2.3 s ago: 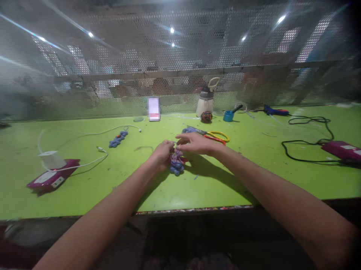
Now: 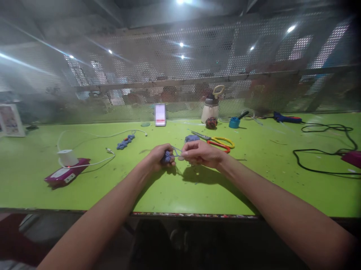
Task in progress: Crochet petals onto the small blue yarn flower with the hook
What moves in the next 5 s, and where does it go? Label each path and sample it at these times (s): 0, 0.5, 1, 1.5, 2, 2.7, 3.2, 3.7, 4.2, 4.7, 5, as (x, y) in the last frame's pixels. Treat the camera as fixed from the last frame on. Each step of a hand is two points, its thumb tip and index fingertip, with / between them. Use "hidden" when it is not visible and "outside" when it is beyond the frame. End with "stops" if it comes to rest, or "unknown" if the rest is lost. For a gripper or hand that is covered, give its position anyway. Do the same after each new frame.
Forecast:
small blue crocheted flower: hidden (166, 152) (168, 152) (170, 152) (169, 152) (167, 150) (167, 151) (167, 150) (173, 155) (179, 151) (181, 152)
right hand: (182, 156)/(186, 155) (188, 143)/(190, 143) (193, 141)/(194, 141) (195, 131)/(201, 142) (218, 124)/(219, 129) (196, 133)/(193, 132) (175, 153)/(181, 156) (178, 151)/(186, 153) (176, 150)/(180, 154) (179, 150)/(184, 149) (179, 146)/(183, 149)

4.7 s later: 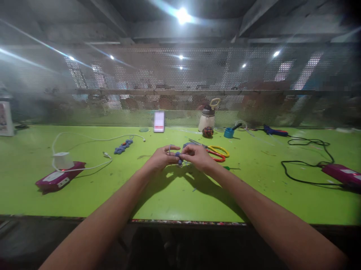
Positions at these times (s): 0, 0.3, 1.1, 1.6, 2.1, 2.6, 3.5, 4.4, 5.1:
left hand: (181, 160)/(180, 149) (182, 159)/(180, 153) (181, 159)/(181, 153) (181, 148)/(177, 151) (177, 148)/(178, 149) (181, 148)/(178, 150) (163, 141)/(160, 133) (181, 158)/(181, 158) (182, 165)/(183, 162)
right hand: (178, 156)/(182, 156) (179, 153)/(181, 156) (181, 160)/(186, 158) (179, 158)/(183, 154) (180, 163)/(181, 158) (179, 151)/(181, 155) (175, 156)/(179, 157) (183, 150)/(184, 155) (175, 156)/(182, 159)

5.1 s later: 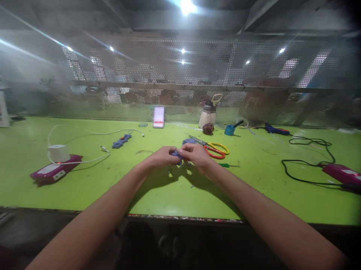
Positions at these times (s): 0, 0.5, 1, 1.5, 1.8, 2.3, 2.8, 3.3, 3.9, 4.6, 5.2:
small blue crocheted flower: (177, 156) (179, 155) (180, 157) (181, 156) (180, 157) (178, 155) (176, 150) (180, 142) (177, 156) (172, 158) (177, 159)
left hand: (181, 161)/(182, 158) (181, 158)/(182, 158) (182, 164)/(185, 161) (181, 158)/(182, 156) (182, 162)/(181, 159) (177, 151)/(178, 153) (164, 137)/(165, 140) (182, 141)/(185, 151) (181, 154)/(184, 151) (175, 161)/(180, 146) (177, 165)/(181, 154)
right hand: (174, 152)/(181, 155) (179, 148)/(182, 151) (174, 151)/(182, 155) (178, 148)/(184, 152) (177, 149)/(184, 154) (180, 143)/(182, 152) (177, 149)/(181, 152) (181, 141)/(182, 145) (185, 149)/(180, 136) (203, 134)/(199, 140) (185, 150)/(187, 152)

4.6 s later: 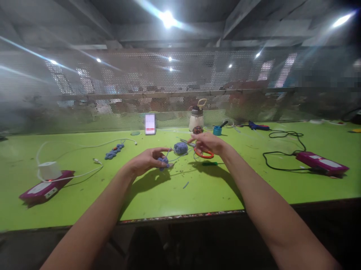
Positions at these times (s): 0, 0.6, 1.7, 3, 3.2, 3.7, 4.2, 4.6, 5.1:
small blue crocheted flower: (164, 162) (168, 163) (177, 162) (171, 166) (168, 162) (167, 160) (169, 160) (167, 156) (166, 157)
left hand: (166, 165)/(171, 150) (169, 168)/(172, 158) (170, 164)/(173, 165) (171, 164)/(171, 164) (168, 160)/(167, 160) (166, 159)/(166, 159) (172, 153)/(176, 160) (172, 163)/(171, 156) (170, 162)/(172, 153)
right hand: (190, 137)/(188, 143) (175, 154)/(178, 155) (176, 148)/(173, 145) (178, 153)/(181, 156) (171, 160)/(181, 163) (173, 156)/(179, 158) (169, 154)/(173, 159) (174, 149)/(178, 154) (179, 154)/(181, 157)

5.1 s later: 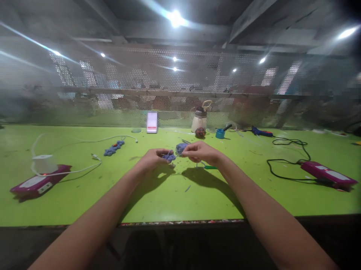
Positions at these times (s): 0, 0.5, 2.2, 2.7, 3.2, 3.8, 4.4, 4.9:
small blue crocheted flower: (169, 157) (167, 159) (159, 145) (155, 141) (155, 142) (156, 144) (161, 151) (168, 151)
scissors with red and yellow handles: (211, 151) (211, 151) (222, 152) (182, 174) (183, 174) (212, 157) (229, 156) (228, 153)
left hand: (172, 164)/(174, 154) (169, 159)/(170, 156) (161, 142)/(161, 140) (160, 143)/(156, 137) (161, 143)/(156, 139) (153, 138)/(153, 137) (160, 150)/(157, 142) (168, 153)/(167, 150)
right hand: (182, 156)/(184, 159) (193, 143)/(193, 141) (216, 143)/(216, 149) (187, 154)/(180, 174) (184, 154)/(177, 171) (202, 152)/(206, 159) (224, 155)/(224, 151) (213, 168)/(212, 171)

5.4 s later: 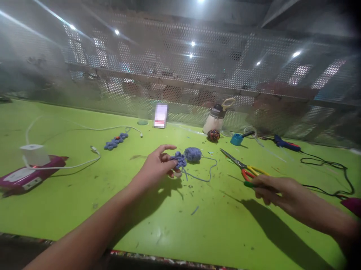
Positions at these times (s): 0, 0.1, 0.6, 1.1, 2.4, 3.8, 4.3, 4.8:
small blue crocheted flower: (179, 160) (181, 164) (191, 178) (193, 187) (187, 172) (189, 176) (189, 173) (191, 175)
green-handled crochet hook: (248, 184) (245, 179) (210, 173) (221, 180) (200, 169) (201, 171) (203, 169) (201, 173)
left hand: (179, 163)/(177, 151) (181, 165)/(181, 150) (195, 177)/(195, 167) (196, 189)/(197, 185) (188, 175)/(189, 166) (190, 177)/(190, 171) (191, 175)/(191, 166) (193, 177)/(192, 169)
right hand: (249, 191)/(249, 192) (248, 189)/(241, 186) (193, 180)/(195, 182) (204, 188)/(210, 189) (211, 185)/(197, 183) (212, 189)/(199, 189) (208, 186)/(195, 180) (200, 187)/(196, 184)

